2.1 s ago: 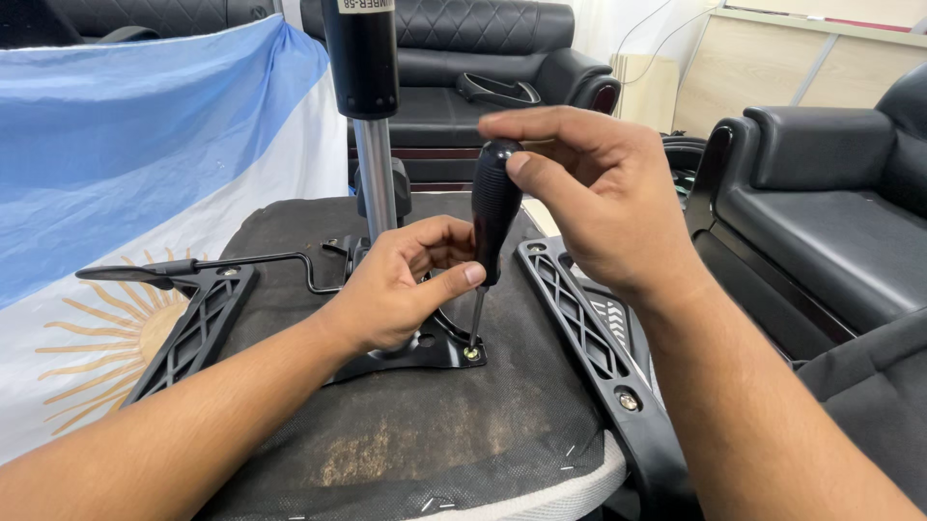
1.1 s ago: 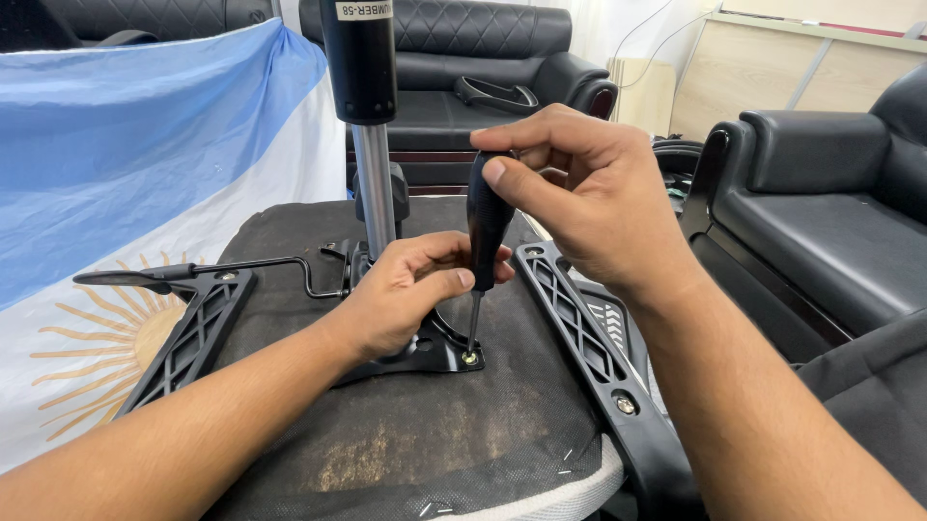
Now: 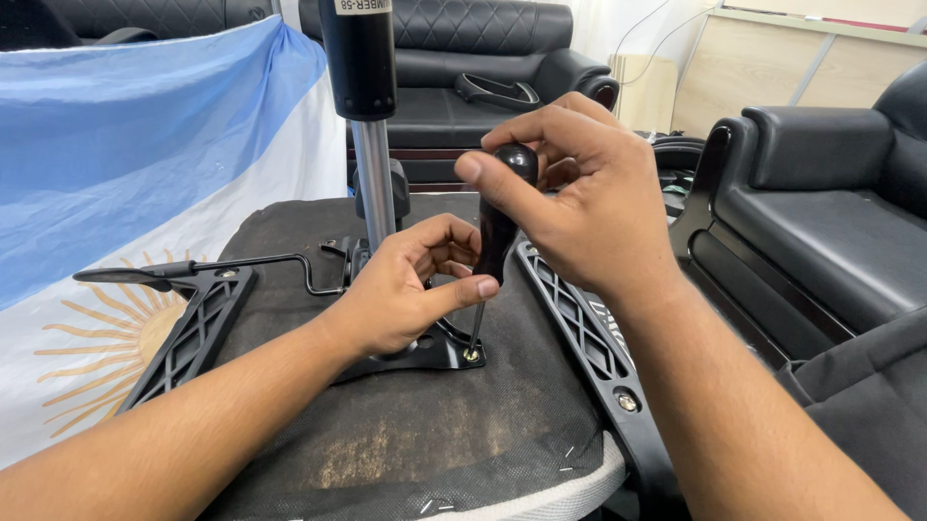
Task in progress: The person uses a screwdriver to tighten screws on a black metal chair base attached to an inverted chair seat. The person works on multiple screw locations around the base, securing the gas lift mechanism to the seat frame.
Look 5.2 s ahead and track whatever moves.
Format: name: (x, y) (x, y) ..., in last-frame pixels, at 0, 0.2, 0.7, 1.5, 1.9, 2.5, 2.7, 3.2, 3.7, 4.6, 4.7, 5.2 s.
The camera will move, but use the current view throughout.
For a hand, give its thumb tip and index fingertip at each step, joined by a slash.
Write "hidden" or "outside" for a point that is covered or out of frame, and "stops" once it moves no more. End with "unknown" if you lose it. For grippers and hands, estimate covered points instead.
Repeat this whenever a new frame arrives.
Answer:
black-handled screwdriver: (495, 243) (488, 241) (491, 241) (487, 239) (486, 238) (490, 237) (488, 237) (483, 238) (483, 238) (513, 224) (515, 224) (507, 235)
left hand: (492, 289)/(492, 259) (477, 276)/(499, 257) (492, 286)/(487, 255) (451, 380)/(453, 329) (453, 371)/(448, 331) (443, 377)/(443, 335) (442, 376)/(442, 333) (449, 374)/(452, 333) (448, 369)/(443, 333) (462, 358)/(463, 357) (462, 356)/(465, 355) (457, 351)/(464, 359)
right hand: (470, 168)/(494, 147) (505, 156)/(492, 108) (468, 166)/(505, 142) (471, 190)/(468, 125) (464, 191)/(462, 121) (484, 180)/(475, 109) (481, 181)/(479, 118) (456, 189)/(475, 133) (464, 184)/(464, 131) (502, 145)/(516, 104) (504, 147)/(518, 105) (493, 169)/(512, 126)

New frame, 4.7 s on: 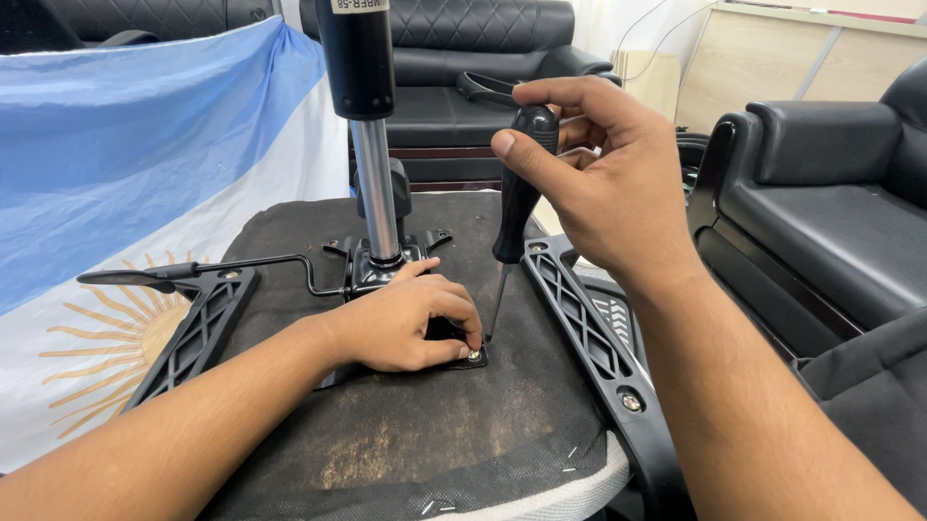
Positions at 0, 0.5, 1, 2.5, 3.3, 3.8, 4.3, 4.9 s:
black-handled screwdriver: (514, 221) (507, 233) (509, 232) (486, 240) (489, 243) (492, 242) (487, 247) (503, 235)
left hand: (464, 354)/(467, 353) (459, 349)/(466, 357) (443, 341)/(461, 352) (486, 289)/(497, 246) (490, 272)/(493, 254) (488, 269)/(502, 244) (495, 268)/(516, 249) (498, 263)/(505, 234)
right hand: (502, 144)/(516, 102) (492, 166)/(510, 123) (490, 166)/(520, 124) (498, 100)/(475, 152) (481, 146)/(408, 129) (487, 129)/(464, 148) (498, 116)/(469, 136) (485, 130)/(431, 104)

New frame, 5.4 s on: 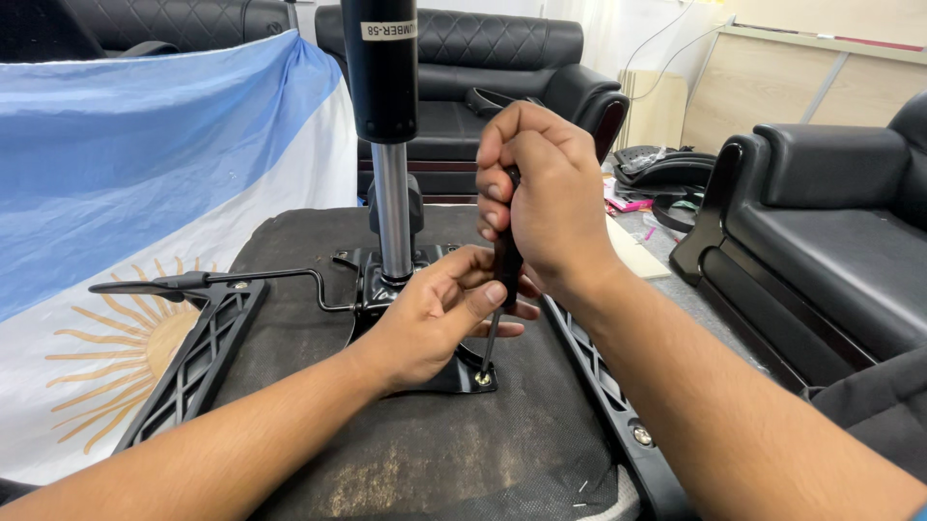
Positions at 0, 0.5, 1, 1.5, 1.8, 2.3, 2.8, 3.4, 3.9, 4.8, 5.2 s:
black-handled screwdriver: (507, 263) (495, 259) (504, 268) (500, 274) (503, 263) (515, 273) (498, 274) (510, 266) (503, 266) (524, 274) (491, 271)
left hand: (500, 287)/(521, 273) (508, 287)/(519, 267) (509, 298)/(531, 281) (509, 300)/(500, 271) (505, 293)/(509, 272) (503, 307)/(525, 296) (523, 323)/(513, 282) (504, 310)/(532, 288) (505, 303)/(534, 287) (511, 310)/(537, 302) (512, 315)/(513, 279)
right hand: (509, 151)/(493, 163) (481, 142)/(457, 155) (497, 162)/(494, 171) (537, 149)/(511, 159) (519, 139)/(490, 144) (521, 145)/(513, 177) (541, 152)/(511, 160) (535, 146)/(511, 169) (516, 141)/(495, 167) (537, 153)/(526, 178) (502, 148)/(483, 167)

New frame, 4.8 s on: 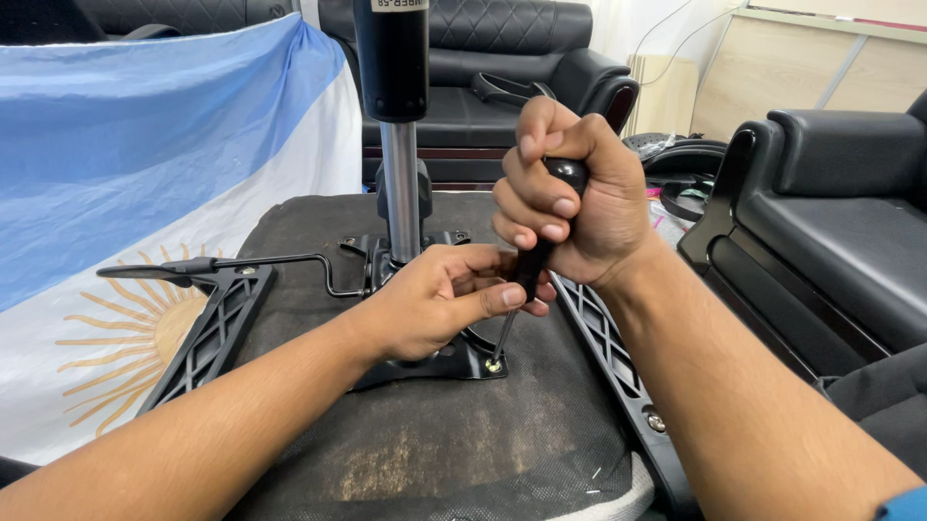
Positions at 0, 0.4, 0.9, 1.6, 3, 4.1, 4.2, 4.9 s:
black-handled screwdriver: (533, 256) (499, 254) (501, 244) (509, 245) (506, 251) (511, 249) (505, 249) (518, 250)
left hand: (519, 294)/(546, 286) (520, 299)/(521, 264) (512, 284)/(511, 253) (497, 275)/(523, 243) (518, 286)/(508, 242) (499, 271)/(524, 243) (511, 281)/(517, 236) (520, 280)/(520, 244)
right hand: (548, 129)/(537, 155) (511, 125)/(492, 144) (516, 115)/(481, 139) (510, 179)/(500, 135) (463, 199)/(480, 159) (507, 178)/(499, 137) (481, 188)/(487, 145) (481, 180)/(489, 161)

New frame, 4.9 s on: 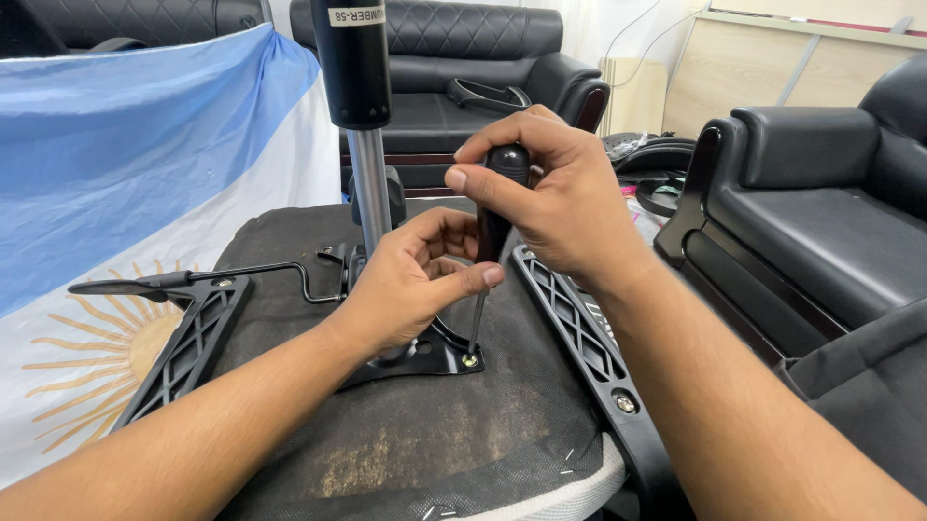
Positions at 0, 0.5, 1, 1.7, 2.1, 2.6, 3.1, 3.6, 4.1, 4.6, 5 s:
black-handled screwdriver: (491, 243) (483, 241) (480, 239) (478, 239) (481, 237) (470, 238) (473, 237) (474, 236) (475, 237) stops
left hand: (495, 272)/(494, 238) (467, 254)/(498, 240) (483, 257)/(501, 229) (480, 267)/(491, 243) (490, 278)/(480, 239) (445, 253)/(486, 236) (481, 273)/(478, 247) (484, 271)/(472, 239) (463, 251)/(497, 253) (487, 266)/(503, 237) (491, 273)/(482, 236)
right hand: (452, 177)/(459, 159) (486, 163)/(473, 130) (506, 157)/(466, 127) (494, 166)/(466, 122) (452, 180)/(465, 133) (463, 178)/(452, 127) (470, 148)/(461, 120) (451, 175)/(468, 134) (490, 155)/(461, 118) (475, 154)/(471, 123) (456, 179)/(465, 142)

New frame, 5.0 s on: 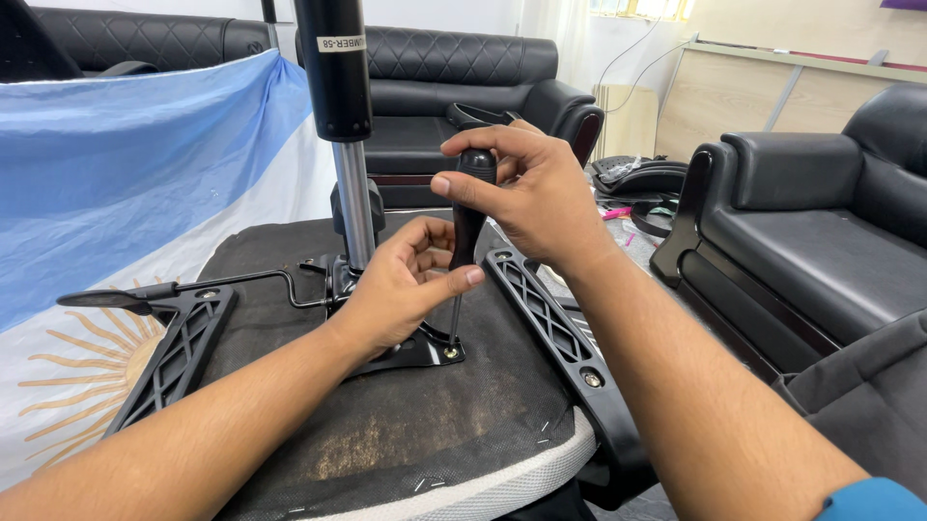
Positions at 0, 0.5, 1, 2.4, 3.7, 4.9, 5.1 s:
left hand: (474, 274)/(467, 241) (474, 268)/(474, 235) (462, 256)/(486, 247) (468, 268)/(472, 238) (444, 263)/(468, 258) (449, 261)/(477, 250) (467, 267)/(456, 239)
right hand: (441, 187)/(449, 155) (453, 181)/(446, 146) (469, 179)/(459, 139) (445, 181)/(449, 150) (421, 199)/(421, 151) (442, 181)/(436, 143) (423, 188)/(426, 149)

